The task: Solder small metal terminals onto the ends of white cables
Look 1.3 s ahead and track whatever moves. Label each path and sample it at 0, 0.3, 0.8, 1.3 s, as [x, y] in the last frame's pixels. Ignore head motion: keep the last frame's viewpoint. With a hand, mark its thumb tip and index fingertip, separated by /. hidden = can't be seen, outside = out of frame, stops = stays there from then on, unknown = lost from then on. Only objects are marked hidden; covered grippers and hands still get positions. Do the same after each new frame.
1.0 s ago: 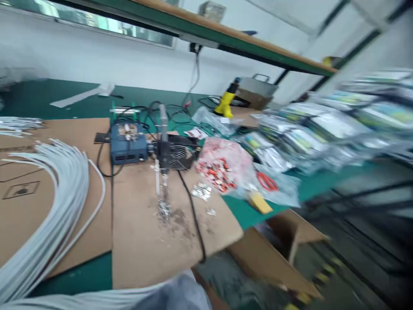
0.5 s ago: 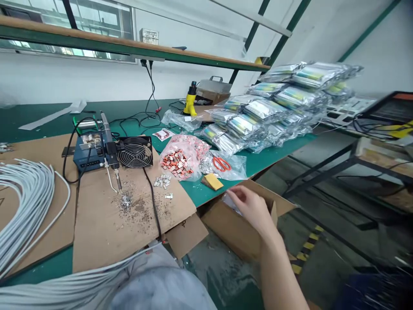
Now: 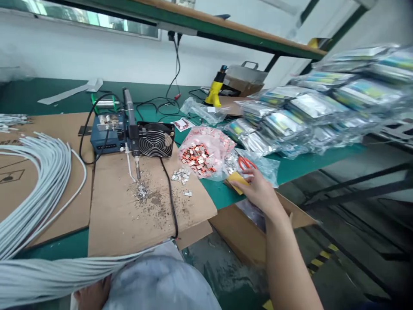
yellow sponge: [237, 182] [226, 188] [154, 193] [154, 184]
right hand: [233, 181]/[242, 177] [220, 187]/[221, 184] [149, 188]/[150, 190] [148, 179]/[149, 183]

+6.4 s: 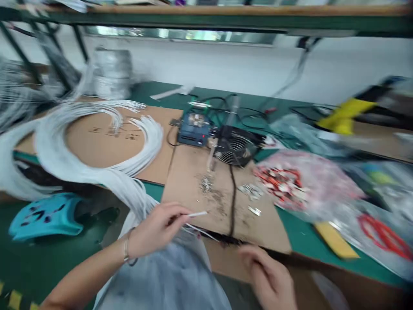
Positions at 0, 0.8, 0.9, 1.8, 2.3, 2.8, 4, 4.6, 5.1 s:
white cable: [190, 215] [204, 228] [205, 228] [204, 224] [190, 206] [179, 191] [183, 187] stops
left hand: [192, 220]/[198, 223] [202, 231]/[202, 231] [203, 229]/[201, 232] [200, 226]/[201, 228] unknown
right hand: [248, 257]/[234, 254] [211, 228]/[216, 233] [210, 226]/[215, 233] [209, 222]/[212, 228] [296, 189]/[284, 186] [288, 193]/[293, 196] [216, 180]/[216, 179] [217, 179]/[217, 178] [220, 177]/[219, 177]

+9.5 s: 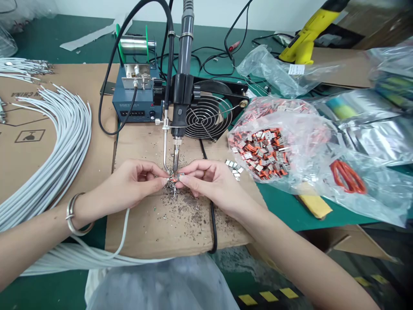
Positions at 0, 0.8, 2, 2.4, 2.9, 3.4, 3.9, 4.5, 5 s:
white cable: [127, 216] [126, 218] [125, 241] [119, 269] [123, 270] [133, 232] stops
small orange and metal terminal: [177, 177] [178, 178] [177, 196] [180, 219] [178, 210] [175, 184] stops
left hand: [170, 179]/[168, 185] [172, 179]/[170, 188] [174, 202]/[172, 204] [178, 217]/[178, 221] [174, 212]/[178, 215] [167, 188]/[167, 191] stops
right hand: [178, 180]/[178, 176] [178, 179]/[177, 176] [185, 196]/[178, 195] [190, 218]/[180, 211] [179, 211]/[176, 207] [173, 185]/[175, 183] [175, 181]/[177, 179] [178, 182]/[179, 179] [174, 185]/[176, 182]

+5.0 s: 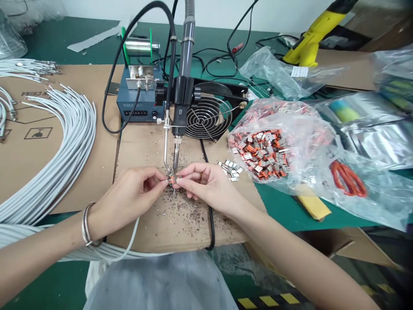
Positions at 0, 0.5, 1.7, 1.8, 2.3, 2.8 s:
red-handled scissors: [347, 178] [347, 178] [347, 178] [347, 178] [319, 233] outside
white cable: [137, 225] [176, 230] hidden hidden outside outside
small orange and metal terminal: [176, 179] [203, 230] hidden hidden [135, 259] [142, 260]
left hand: [169, 182]/[168, 186] [183, 237]/[186, 233] unknown
right hand: [174, 182]/[176, 179] [207, 240]/[206, 230] [384, 225]/[358, 206] [395, 187]/[386, 183] unknown

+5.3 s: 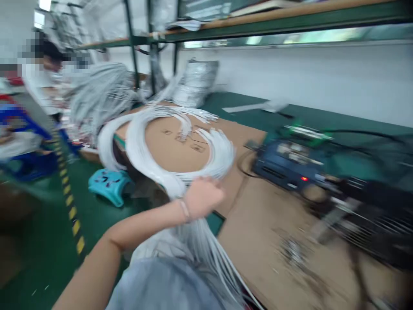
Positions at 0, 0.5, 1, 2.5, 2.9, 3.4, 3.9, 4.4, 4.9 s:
white cable: [216, 179] [210, 158] outside outside outside outside outside [255, 299] [244, 252]
left hand: [215, 192]/[213, 194] [207, 166]/[197, 166] outside/[340, 229] outside outside outside outside [272, 290]/[259, 287] [292, 255]/[278, 247]

